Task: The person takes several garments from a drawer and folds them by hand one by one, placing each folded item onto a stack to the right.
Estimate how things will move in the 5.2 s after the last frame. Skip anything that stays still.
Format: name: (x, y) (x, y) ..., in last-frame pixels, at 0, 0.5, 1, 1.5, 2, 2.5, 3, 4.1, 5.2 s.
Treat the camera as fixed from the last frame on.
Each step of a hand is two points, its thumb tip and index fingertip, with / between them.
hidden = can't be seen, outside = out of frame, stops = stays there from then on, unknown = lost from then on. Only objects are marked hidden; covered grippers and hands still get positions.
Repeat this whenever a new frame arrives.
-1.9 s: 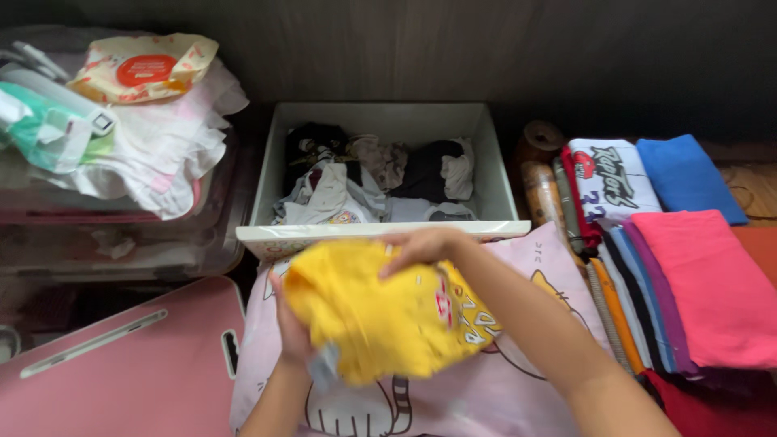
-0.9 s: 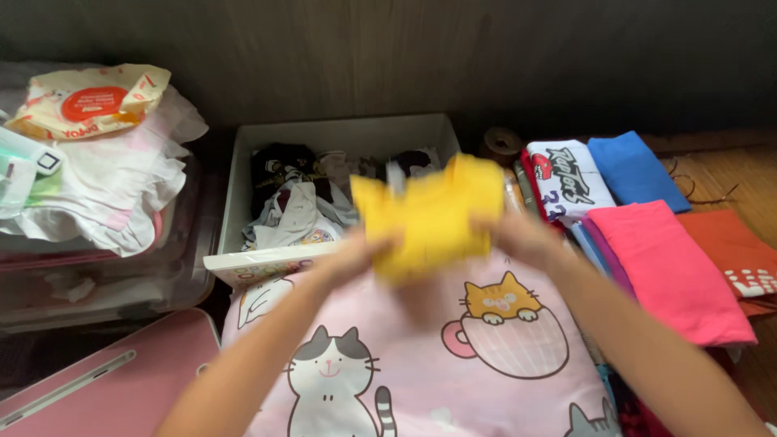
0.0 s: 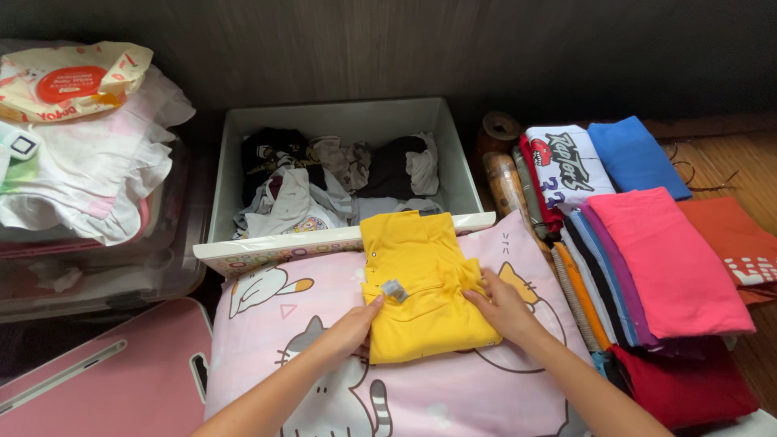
yellow printed T-shirt: (421, 289) (424, 288) (417, 275) (407, 279) (450, 250) (531, 149) (560, 155) (583, 160) (583, 160)
white T-shirt with colorful round print: (295, 209) (295, 209) (295, 209) (295, 209) (295, 209) (295, 209) (295, 209) (295, 209) (353, 164)
left hand: (381, 296)/(394, 323) (384, 331)/(380, 280) (371, 270)/(373, 282) (383, 271)/(355, 293) (423, 230)/(427, 212) (416, 175)/(415, 171) (414, 226)/(418, 226) (404, 229)/(407, 228) (338, 175)/(331, 141)
right hand: (463, 292)/(467, 276) (476, 328)/(451, 282) (460, 255)/(462, 258) (418, 270)/(411, 252) (456, 234)/(455, 187) (547, 138)/(547, 134) (586, 156)/(586, 152) (455, 172)/(464, 146) (389, 216)/(401, 177)

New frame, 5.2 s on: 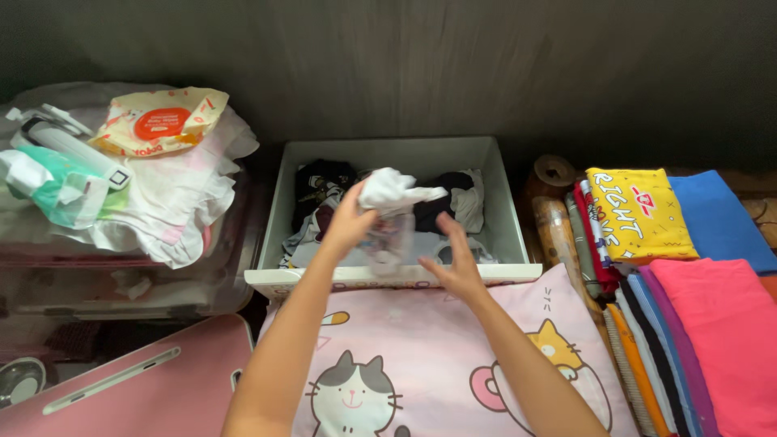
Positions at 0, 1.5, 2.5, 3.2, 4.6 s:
white T-shirt with colorful round print: (391, 206) (460, 235) (445, 323) (452, 358) (441, 327)
left hand: (376, 214)/(372, 180) (413, 174)/(404, 166) (384, 363)/(402, 352) (399, 388)/(406, 365) (407, 327)/(400, 324)
right hand: (423, 259)/(438, 221) (522, 156)/(514, 150) (524, 357)/(507, 346) (522, 375)/(502, 352) (454, 301)/(451, 281)

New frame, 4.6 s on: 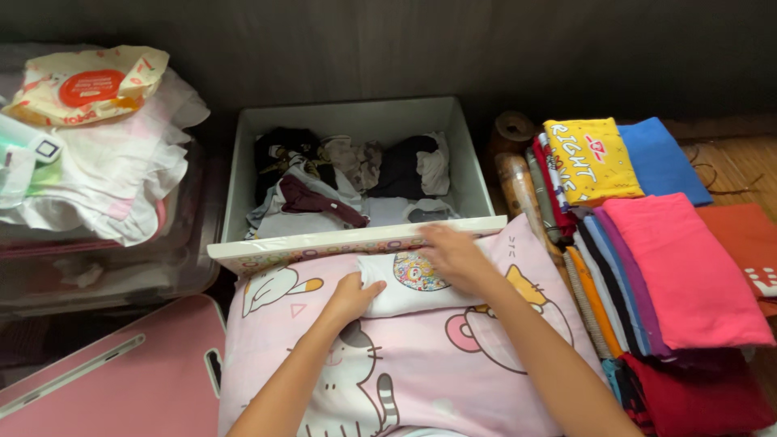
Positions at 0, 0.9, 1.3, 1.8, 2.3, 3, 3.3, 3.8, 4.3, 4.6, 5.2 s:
white T-shirt with colorful round print: (415, 280) (460, 266) (663, 219) (650, 269) (648, 260) (686, 263) stops
gray-and-white striped shirt with maroon trim: (311, 210) (311, 210) (311, 210) (311, 210) (311, 210) (311, 210) (311, 210) (312, 211) (320, 191) (317, 207) (330, 190)
left hand: (382, 285)/(376, 284) (406, 220)/(418, 221) (605, 150)/(595, 151) (624, 203)/(616, 174) (607, 222)/(618, 208) (339, 226)/(333, 206) (309, 226)/(263, 231) (292, 239)/(263, 241) (285, 178)/(291, 189) (297, 229)/(277, 208) (308, 193)/(311, 188)
right hand: (426, 253)/(421, 235) (486, 271)/(472, 261) (716, 235)/(703, 212) (693, 283)/(729, 253) (650, 224)/(651, 207) (432, 230)/(432, 218) stops

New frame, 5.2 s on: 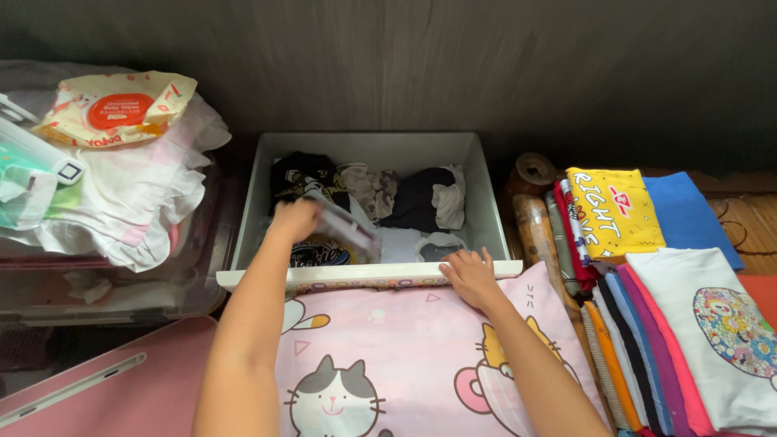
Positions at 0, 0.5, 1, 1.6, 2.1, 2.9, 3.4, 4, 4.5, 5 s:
gray-and-white striped shirt with maroon trim: (340, 223) (428, 234) (447, 266) (437, 355) (435, 351) (455, 421) (451, 415) (448, 408) (448, 420) (449, 421)
left hand: (319, 219)/(321, 214) (431, 181)/(433, 174) (419, 325)/(431, 298) (392, 352)/(372, 326) (396, 332)/(366, 287) (413, 318)/(397, 334) (405, 307)/(393, 292) (405, 293)/(406, 288) (429, 352)/(410, 300) (407, 307)/(417, 268)
right hand: (444, 266)/(444, 261) (470, 214)/(482, 181) (516, 305)/(509, 293) (491, 327)/(494, 307) (449, 317)/(476, 283) (495, 324)/(489, 291) (487, 304)/(479, 286) (462, 275)/(462, 271) (445, 304)/(473, 268) (464, 273)/(451, 248)

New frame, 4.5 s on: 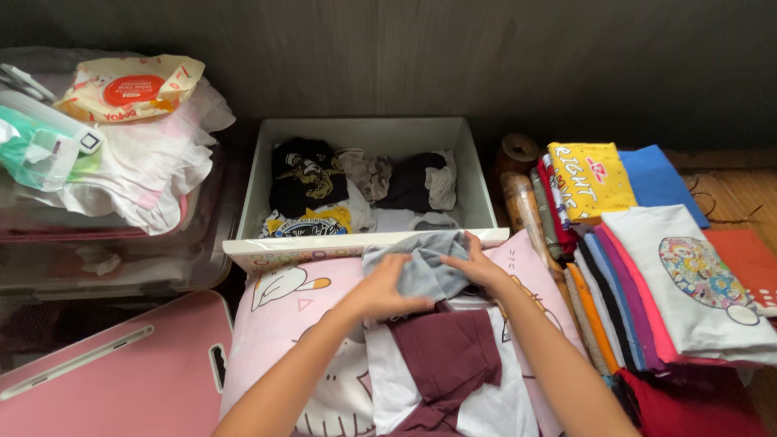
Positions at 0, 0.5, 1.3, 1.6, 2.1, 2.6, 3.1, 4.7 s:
gray-and-white striped shirt with maroon trim: (442, 346) (443, 338) (443, 334) (444, 330) (436, 228) (431, 246) (442, 196) (427, 220)
left hand: (425, 293)/(406, 252) (403, 254)/(413, 220) (359, 375)/(414, 337) (374, 357)/(424, 320) (372, 226)/(408, 243) (402, 226)/(402, 226) (392, 147)/(402, 162) (368, 253)/(387, 244)
right hand: (439, 258)/(464, 228) (455, 222)/(443, 202) (518, 325)/(473, 301) (511, 351)/(467, 297) (482, 249)/(459, 253) (475, 233)/(466, 231) (499, 166)/(489, 170) (527, 252)/(513, 236)

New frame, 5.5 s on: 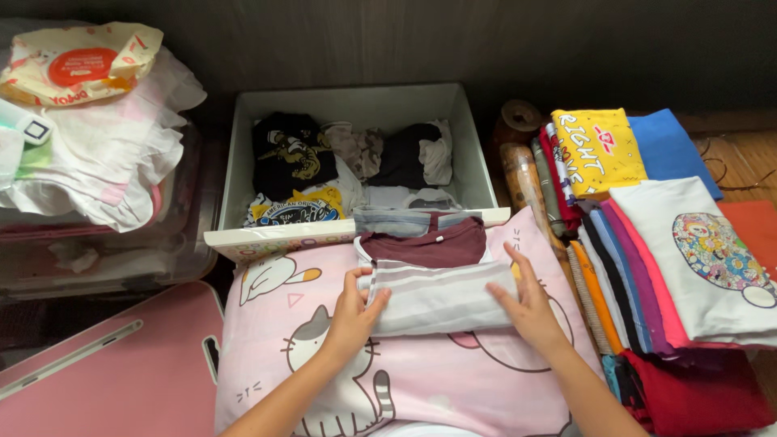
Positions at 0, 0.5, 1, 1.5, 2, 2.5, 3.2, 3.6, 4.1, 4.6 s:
gray-and-white striped shirt with maroon trim: (435, 279) (430, 289) (435, 295) (423, 283) (421, 274) (667, 193) (695, 253) (685, 237) (686, 249) (692, 257)
left hand: (387, 292)/(371, 276) (382, 314)/(380, 293) (362, 320)/(393, 296) (371, 273)/(364, 270) (380, 259)/(363, 266) (603, 107)/(590, 97) (670, 175)/(662, 166) (692, 207)/(706, 193) (645, 194)/(651, 174) (389, 196)/(385, 188)
right hand: (496, 286)/(501, 250) (488, 293)/(475, 268) (509, 322)/(480, 295) (478, 269)/(485, 246) (460, 252)/(477, 236) (712, 230)/(748, 199) (719, 290)/outside (700, 201)/(741, 189) (640, 229)/(726, 219) (457, 189)/(449, 182)

